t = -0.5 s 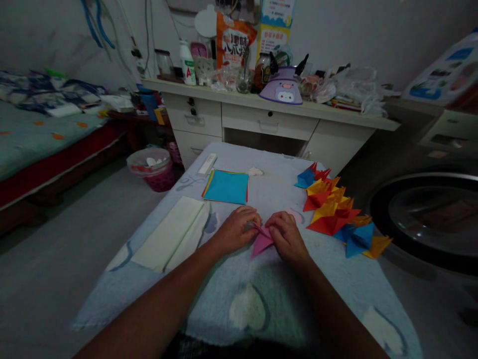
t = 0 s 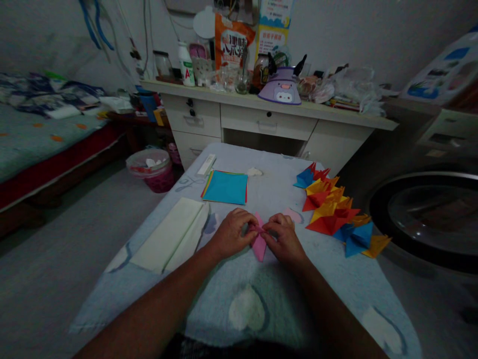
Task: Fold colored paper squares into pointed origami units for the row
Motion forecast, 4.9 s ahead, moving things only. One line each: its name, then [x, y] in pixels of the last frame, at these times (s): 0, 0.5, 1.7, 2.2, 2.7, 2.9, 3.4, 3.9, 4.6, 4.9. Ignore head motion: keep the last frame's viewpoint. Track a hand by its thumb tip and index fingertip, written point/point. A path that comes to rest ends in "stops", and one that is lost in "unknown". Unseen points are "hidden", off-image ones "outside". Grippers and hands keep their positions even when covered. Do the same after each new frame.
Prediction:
pink origami crane: [259, 240] [258, 237] [256, 245] [256, 245] [256, 247] stops

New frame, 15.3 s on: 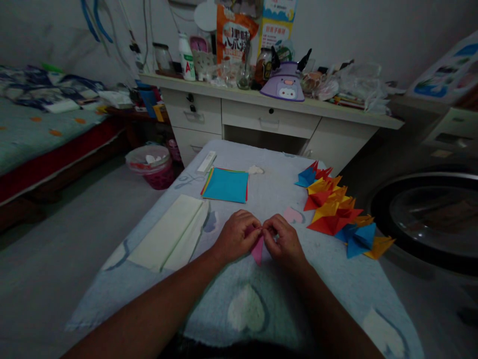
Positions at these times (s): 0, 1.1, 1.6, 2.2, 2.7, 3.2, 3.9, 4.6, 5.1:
pink origami crane: [258, 249] [259, 246] [259, 246] [259, 246] [258, 248] [258, 249] [257, 244] [256, 237] [258, 219]
left hand: [259, 230]/[260, 232] [259, 231]/[260, 228] [259, 231]/[259, 235] [260, 231]/[257, 237] [260, 233]/[257, 238] [264, 232]/[258, 239] [258, 233]/[257, 229] [252, 221]/[250, 209] [248, 220]/[247, 216]
right hand: [265, 230]/[263, 233] [264, 229]/[262, 228] [265, 230]/[263, 231] [265, 229]/[263, 233] [264, 229]/[264, 231] [264, 230]/[266, 235] [266, 235]/[262, 228] [267, 236]/[261, 235] [266, 229]/[266, 221]

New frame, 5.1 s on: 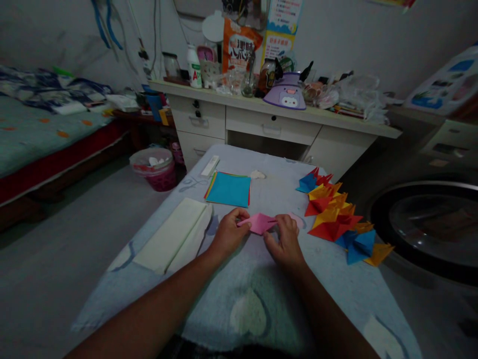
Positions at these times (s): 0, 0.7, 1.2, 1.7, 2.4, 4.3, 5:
pink origami crane: [260, 223] [259, 231] [262, 230] [296, 204] hidden [302, 178] [302, 179]
left hand: [250, 224]/[249, 221] [252, 228]/[255, 221] [252, 231]/[254, 224] [252, 232]/[255, 226] [251, 235]/[255, 231] [252, 238]/[256, 235] [250, 238]/[256, 235]
right hand: [267, 234]/[268, 226] [263, 234]/[263, 236] [272, 230]/[266, 229] [308, 203]/[303, 202] unknown

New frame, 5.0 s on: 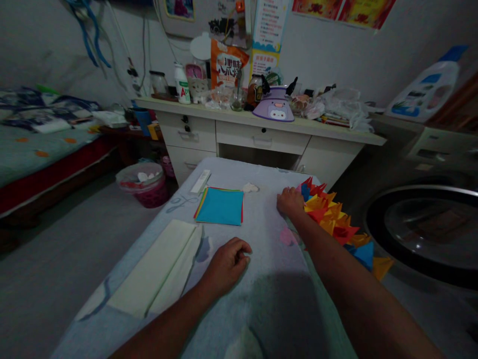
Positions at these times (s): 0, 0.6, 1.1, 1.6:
right hand: [280, 194]/[287, 191] [279, 200]/[284, 198] [282, 198]/[285, 195] [291, 197]/[294, 191]

